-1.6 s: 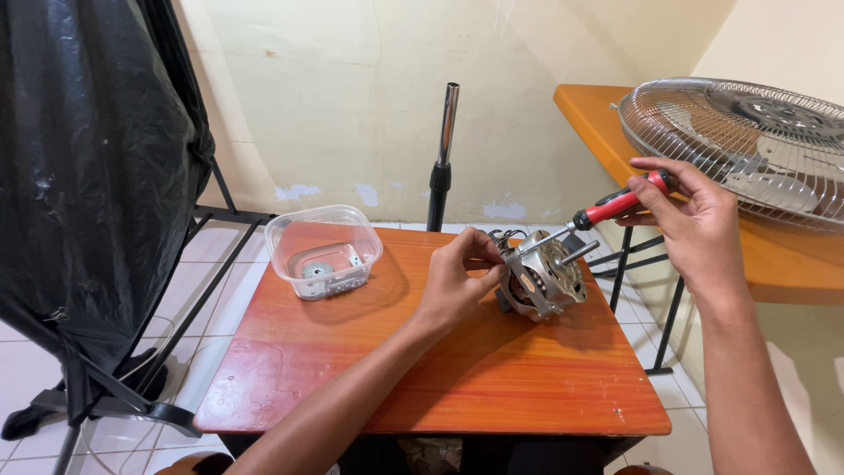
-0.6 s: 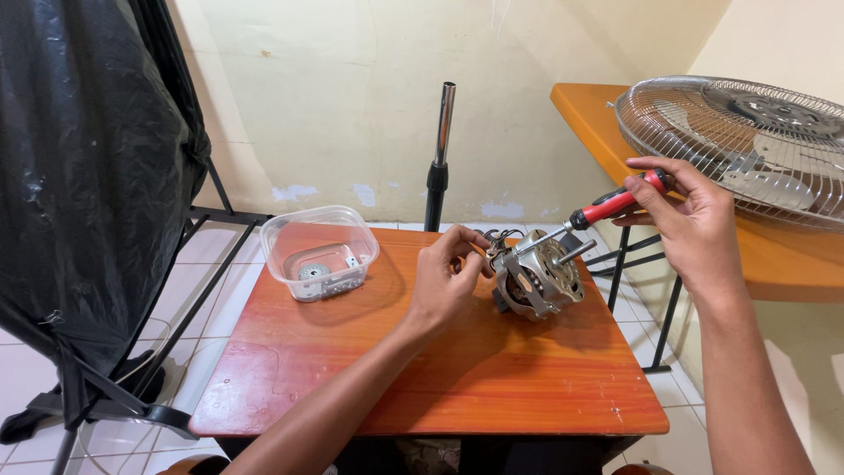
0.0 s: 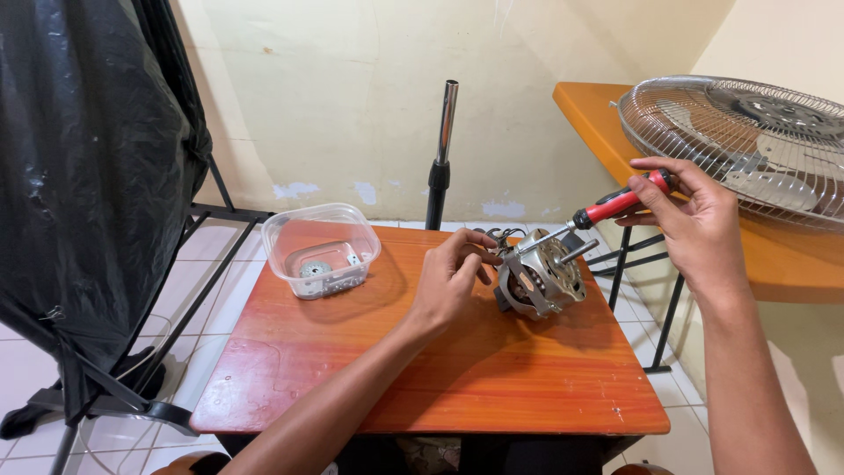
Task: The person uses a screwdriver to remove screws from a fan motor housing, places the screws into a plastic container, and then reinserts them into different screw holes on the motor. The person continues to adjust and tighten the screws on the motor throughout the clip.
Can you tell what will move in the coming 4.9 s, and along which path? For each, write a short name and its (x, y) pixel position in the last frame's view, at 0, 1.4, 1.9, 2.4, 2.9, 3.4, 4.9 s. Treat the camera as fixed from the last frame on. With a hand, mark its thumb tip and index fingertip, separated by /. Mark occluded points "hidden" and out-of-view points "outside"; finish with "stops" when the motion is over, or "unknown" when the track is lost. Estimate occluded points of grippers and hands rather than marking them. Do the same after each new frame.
red and black screwdriver: (597, 212) (594, 208) (587, 204) (593, 206) (588, 207) (581, 204) (580, 203)
left hand: (471, 255)/(490, 245) (491, 266)/(498, 256) (490, 261)/(500, 261) stops
right hand: (634, 181)/(633, 164) (633, 185)/(630, 158) (631, 181)/(635, 135) (633, 175)/(653, 144) (632, 179)/(638, 145) (618, 170)/(613, 160) (670, 132)/(623, 165)

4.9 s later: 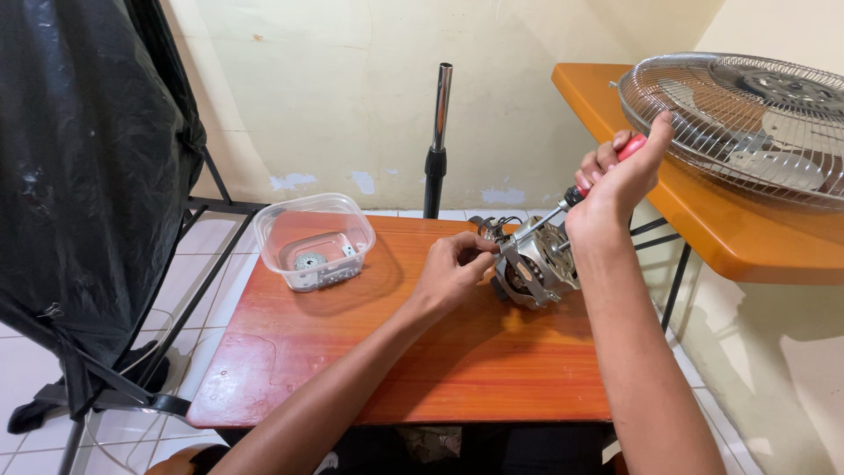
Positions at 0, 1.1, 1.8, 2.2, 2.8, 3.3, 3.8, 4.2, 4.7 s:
left hand: (491, 255)/(495, 254) (489, 252)/(494, 251) (565, 221)/(556, 180) (573, 217)/(577, 203) (490, 233)/(484, 225) (497, 248)/(499, 240) (497, 250)/(495, 248) stops
right hand: (673, 115)/(624, 151) (652, 124)/(637, 159) (625, 100)/(598, 126) (656, 108)/(636, 173) (670, 108)/(660, 184) (695, 120)/(653, 206) (670, 126)/(647, 176) (657, 112)/(645, 179) (584, 207)/(601, 182)

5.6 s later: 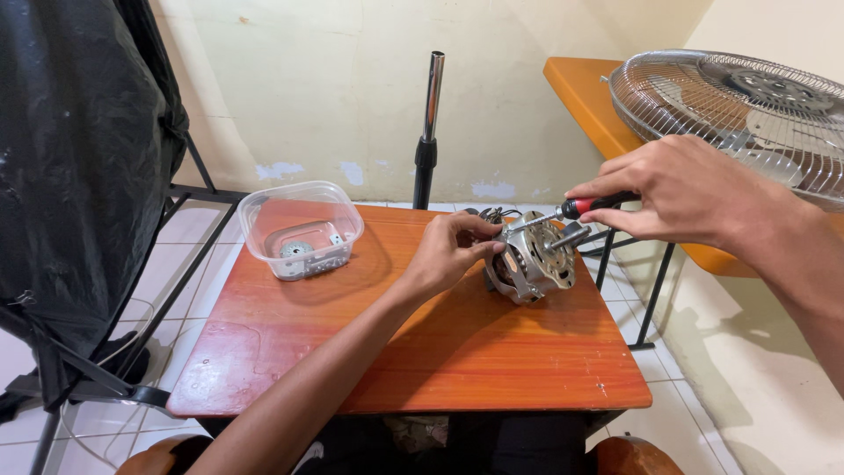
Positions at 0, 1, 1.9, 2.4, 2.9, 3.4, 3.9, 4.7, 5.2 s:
red and black screwdriver: (582, 207) (573, 204) (578, 197) (571, 206) (518, 200) (477, 210) (463, 233) (449, 228) (443, 231)
metal fan motor: (530, 259) (528, 257) (528, 258) (529, 259) (534, 262) (534, 262) (537, 271) (530, 303) (532, 283)
black plastic motor mount: hidden hidden hidden hidden hidden hidden (588, 233) (598, 239) (550, 223)
left hand: (502, 246)/(501, 230) (501, 247)/(496, 234) (501, 247)/(498, 231) (500, 252)/(498, 231) (520, 230)/(517, 194) (495, 212)/(494, 217) (483, 246)/(472, 234) (478, 236)/(473, 241) (469, 243)/(453, 253)
right hand: (594, 220)/(577, 196) (583, 220)/(577, 194) (576, 220)/(575, 193) (569, 218)/(572, 200) (529, 182)/(526, 171) (545, 182)/(524, 188) (560, 238)/(522, 222) (540, 313)/(527, 266) (546, 287)/(539, 237)

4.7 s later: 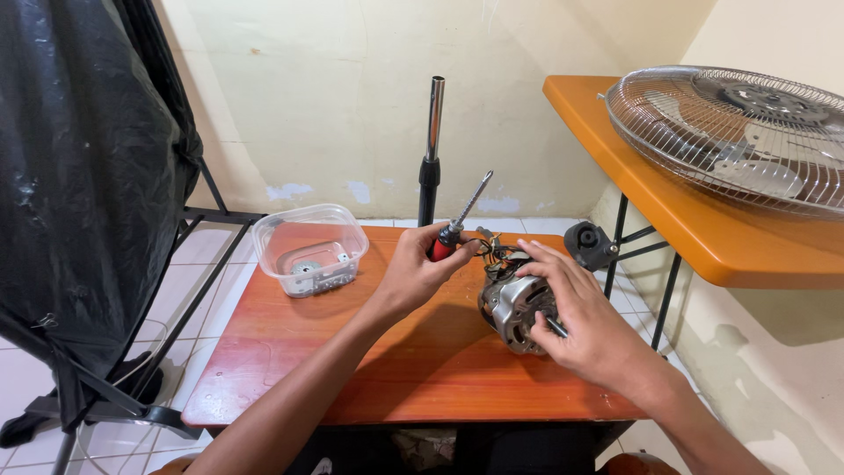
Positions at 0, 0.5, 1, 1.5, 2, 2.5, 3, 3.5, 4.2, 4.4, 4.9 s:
red and black screwdriver: (447, 239) (442, 242) (444, 244) (447, 234) (412, 267) (400, 290) (399, 287) (401, 288) (395, 299) stops
metal fan motor: (522, 307) (524, 289) (520, 273) (514, 266) (514, 264) (510, 266) (509, 265) (515, 267) (537, 269) (534, 270) (530, 263)
black plastic motor mount: (589, 245) (544, 231) hidden hidden hidden hidden hidden hidden hidden hidden hidden
left hand: (475, 246)/(470, 251) (467, 253)/(452, 263) (468, 247)/(461, 241) (457, 232)/(458, 225) (428, 273)/(411, 262) (417, 298)/(397, 282) (416, 282)/(402, 273) (413, 284)/(407, 276) (474, 298)/(456, 278) (554, 327)/(494, 261) (548, 302)/(493, 257)
right hand: (537, 318)/(523, 274) (542, 293)/(534, 245) (544, 238)/(526, 228) (538, 224)/(514, 225) (538, 227)/(522, 231) (545, 230)/(526, 229) (551, 228)/(522, 223) (559, 232)/(528, 225) (587, 240)/(560, 222) (584, 244)/(560, 228) (589, 240)/(561, 236)

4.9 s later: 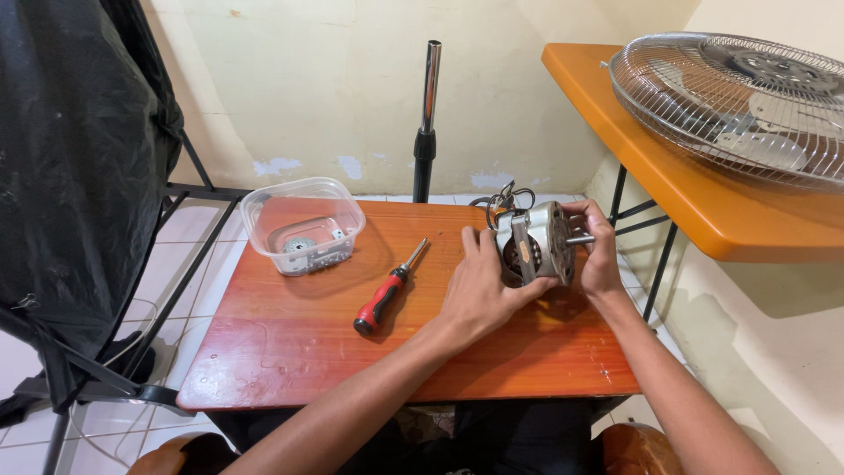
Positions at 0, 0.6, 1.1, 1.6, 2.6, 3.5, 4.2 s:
metal fan motor: (534, 245) (534, 241) (532, 239) (528, 237) (533, 236) (491, 230) (478, 242)
black plastic motor mount: hidden hidden hidden (584, 234) (581, 249) (544, 283) (533, 316)
left hand: (550, 286)/(492, 240) (556, 270)/(493, 242) (535, 254)/(496, 236) (508, 248)/(488, 218) (516, 225)/(492, 208) (467, 193)/(464, 193) (456, 215)/(447, 215)
right hand: (592, 221)/(562, 218) (594, 214)/(560, 215) (595, 222)/(557, 210) (613, 211)/(571, 210) (602, 211)/(578, 225) (569, 219)/(542, 238) (498, 211)/(489, 204)

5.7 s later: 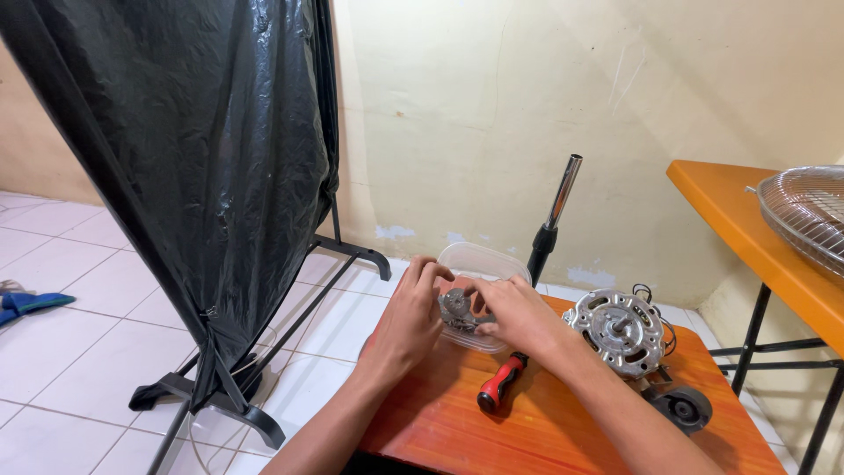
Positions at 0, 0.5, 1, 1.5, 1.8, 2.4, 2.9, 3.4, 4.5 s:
clear plastic container: (480, 290) (481, 293) (483, 292) (482, 294) (479, 292) (468, 300) (460, 301) stops
small round metal plate: (456, 305) (467, 293) (459, 307) (457, 305) (455, 308) (493, 283) (501, 285) (532, 299) (676, 372)
metal screw: hidden hidden hidden hidden hidden (473, 303) (483, 303) (510, 306) hidden
left hand: (434, 293)/(446, 277) (437, 296)/(450, 283) (442, 300)/(450, 288) (445, 304)/(452, 290) (443, 303)/(449, 288) (438, 295)/(445, 277) (439, 291)/(435, 279) (506, 325)/(509, 283) (633, 356)/(625, 342)
right hand: (475, 333)/(462, 287) (470, 301)/(462, 279) (487, 321)/(462, 314) (471, 315)/(467, 307) (470, 309)/(449, 283) (479, 294)/(478, 283) (488, 292)/(487, 284) (520, 307)/(515, 290) (668, 380)/(676, 356)

